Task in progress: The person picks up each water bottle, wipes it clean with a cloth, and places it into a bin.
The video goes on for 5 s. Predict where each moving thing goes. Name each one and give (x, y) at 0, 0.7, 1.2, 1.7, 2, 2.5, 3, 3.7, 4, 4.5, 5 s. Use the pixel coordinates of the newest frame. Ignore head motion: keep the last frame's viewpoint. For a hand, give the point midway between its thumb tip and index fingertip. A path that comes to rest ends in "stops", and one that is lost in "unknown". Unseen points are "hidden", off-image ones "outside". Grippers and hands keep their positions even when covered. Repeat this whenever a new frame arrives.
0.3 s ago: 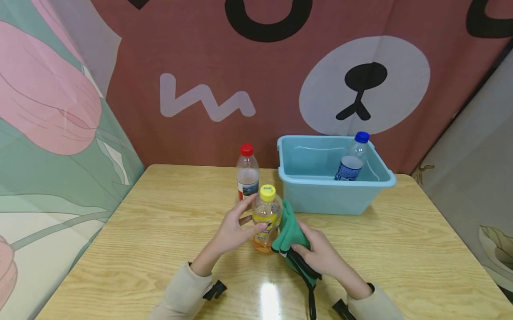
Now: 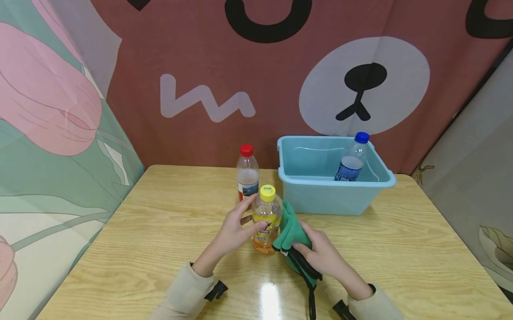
green cloth with black trim: (296, 242) (300, 230) (294, 227) (292, 228) (291, 228) (291, 232) (290, 237) (292, 239) (294, 239) (298, 235) (298, 228)
right hand: (294, 230) (302, 218) (296, 213) (293, 212) (292, 213) (290, 218) (287, 222) (290, 225) (292, 225) (298, 222) (298, 216)

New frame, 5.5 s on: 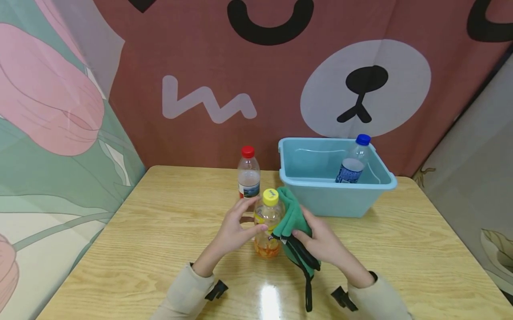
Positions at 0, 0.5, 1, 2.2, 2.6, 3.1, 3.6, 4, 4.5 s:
green cloth with black trim: (296, 230) (292, 235) (291, 240) (346, 242) (349, 247) (349, 264) (353, 270) stops
right hand: (295, 216) (291, 220) (289, 225) (343, 232) (350, 244) (338, 261) (341, 258) (360, 230) (387, 202)

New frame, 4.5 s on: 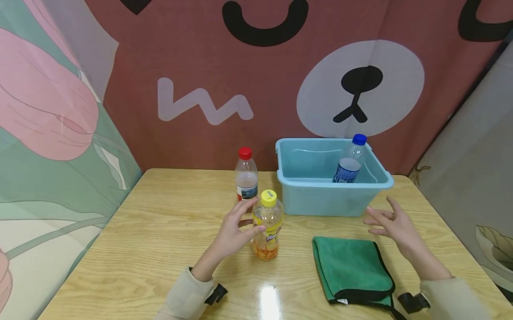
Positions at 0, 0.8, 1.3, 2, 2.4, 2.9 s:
yellow-capped plastic bottle: (268, 228) (272, 227) (288, 205) (312, 156) (320, 133) (328, 135)
left hand: (264, 212) (268, 211) (282, 191) (306, 140) (318, 119) (332, 120)
right hand: (384, 201) (390, 179) stops

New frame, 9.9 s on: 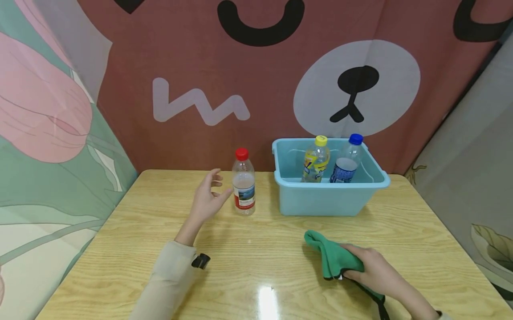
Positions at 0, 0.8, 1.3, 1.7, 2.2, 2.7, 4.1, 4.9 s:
green cloth with black trim: (340, 259) (340, 251) (337, 251) (336, 250) (335, 248) (332, 245) (314, 222) (304, 230)
red-capped water bottle: (244, 182) (244, 182) (244, 183) (245, 186) (248, 190) (254, 197) (271, 226) (273, 227)
left hand: (228, 179) (240, 169) (242, 172) (243, 175) (246, 180) (252, 189) (271, 214) (275, 215)
right hand: (341, 261) (340, 248) (338, 249) (337, 248) (337, 247) (334, 244) (318, 220) (303, 221)

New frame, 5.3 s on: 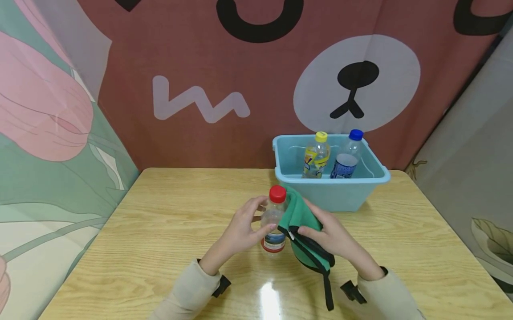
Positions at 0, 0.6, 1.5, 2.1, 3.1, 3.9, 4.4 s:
green cloth with black trim: (305, 230) (304, 233) (302, 243) (303, 243) (307, 234) (304, 238) (299, 243)
right hand: (299, 211) (295, 211) (292, 222) (295, 225) (299, 213) (295, 218) (294, 224)

